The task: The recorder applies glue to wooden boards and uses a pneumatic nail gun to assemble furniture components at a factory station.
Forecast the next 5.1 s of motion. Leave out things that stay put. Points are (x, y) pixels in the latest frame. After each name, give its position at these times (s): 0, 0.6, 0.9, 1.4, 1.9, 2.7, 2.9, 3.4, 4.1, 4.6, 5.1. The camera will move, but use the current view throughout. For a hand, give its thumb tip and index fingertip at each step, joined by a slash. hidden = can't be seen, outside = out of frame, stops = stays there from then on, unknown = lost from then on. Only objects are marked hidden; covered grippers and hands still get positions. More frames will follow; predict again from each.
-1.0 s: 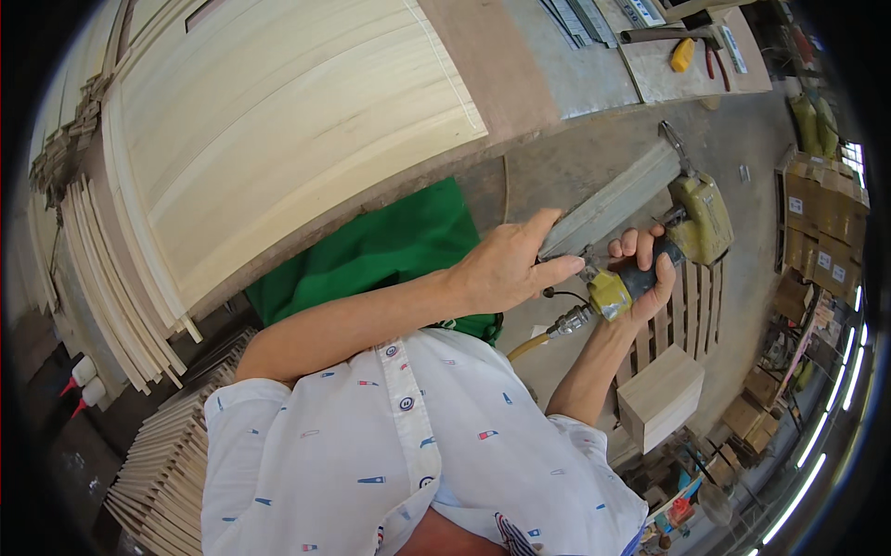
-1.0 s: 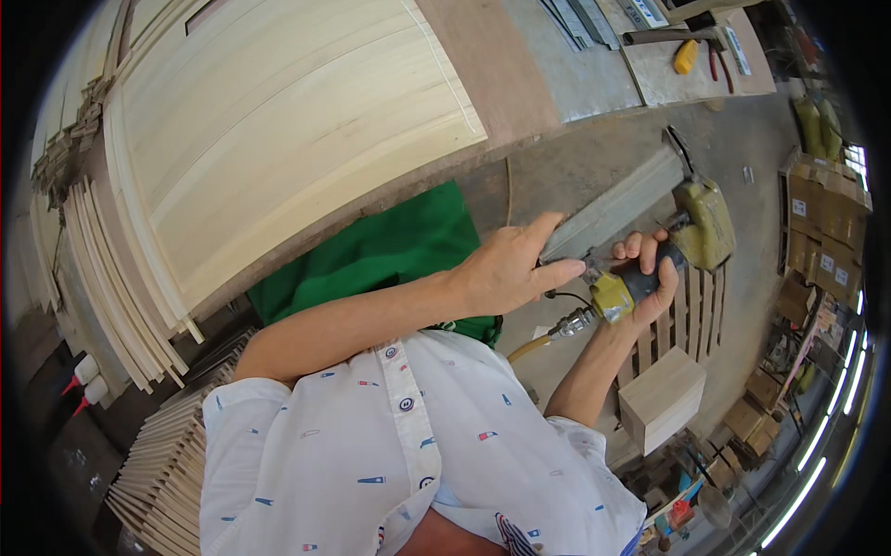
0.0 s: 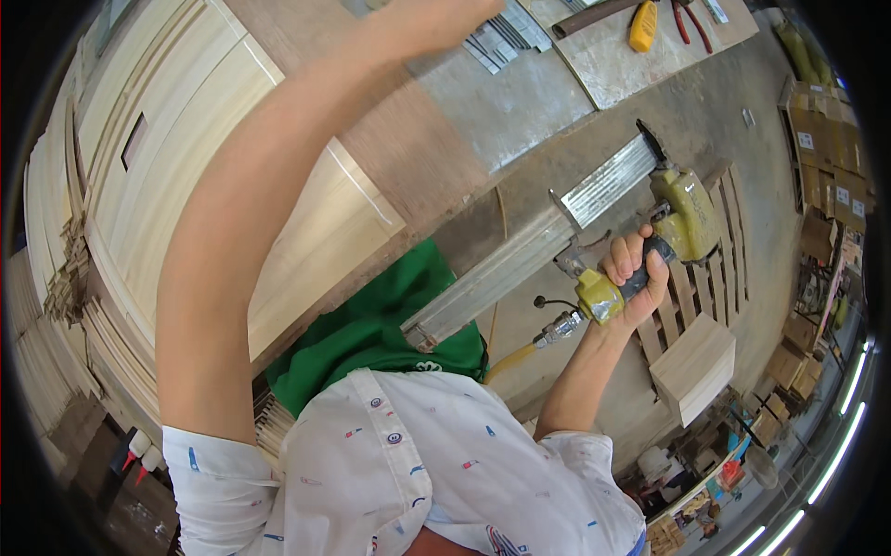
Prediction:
yellow-green pneumatic nail gun: (651, 234) (645, 229) (641, 229) (636, 227) (632, 216) (624, 216) (623, 214) (641, 214) (613, 233) (537, 232) (230, 419)
silver strip of nails: hidden hidden (562, 136) (547, 117) (519, 134) (542, 152) (540, 149) (551, 166) hidden hidden hidden
thin pale wooden strip: (106, 278) (106, 278) (106, 278) (106, 278) (106, 278) (106, 278) (106, 278) (106, 278) (106, 278) (106, 278) (204, 325)
left hand: (473, 15)/(470, 14) (574, 81)/(557, 66) (582, 130)/(567, 127) (563, 125)/(539, 113) (536, 134)/(521, 121) (547, 146)/(524, 124) (552, 139)/(524, 117) (552, 151)/(519, 134) (466, 375)/(440, 381) (260, 384)/(230, 379) (242, 396)/(219, 385)
right hand: (657, 257)/(648, 228) (641, 254)/(631, 221) (635, 253)/(623, 219) (630, 250)/(620, 218) (623, 243)/(615, 212) (613, 236)/(601, 206) (612, 237)/(605, 208) (631, 241)/(621, 210) (631, 226)/(608, 188) (703, 412)/(578, 60) (254, 450)/(251, 411)

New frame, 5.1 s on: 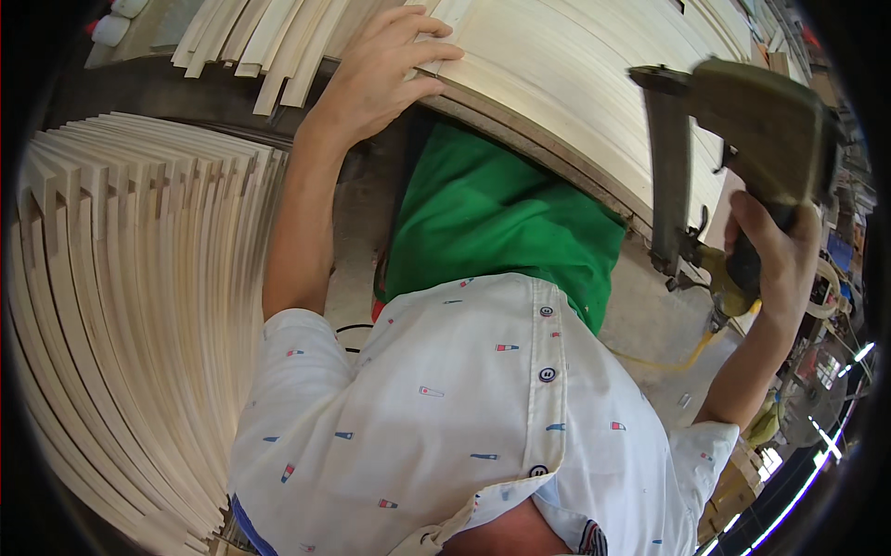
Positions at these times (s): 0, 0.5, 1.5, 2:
yellow-green pneumatic nail gun: (738, 174) (613, 99) (695, 184) (655, 158)
thin pale wooden strip: (437, 19) (441, 11) outside outside
left hand: (438, 84)/(457, 50) (439, 80)/(457, 54) (432, 78)/(454, 50) (415, 60)/(435, 39)
right hand: (738, 197)/(739, 191) (606, 111)/(616, 102) (697, 213)/(699, 222) (659, 193)/(662, 185)

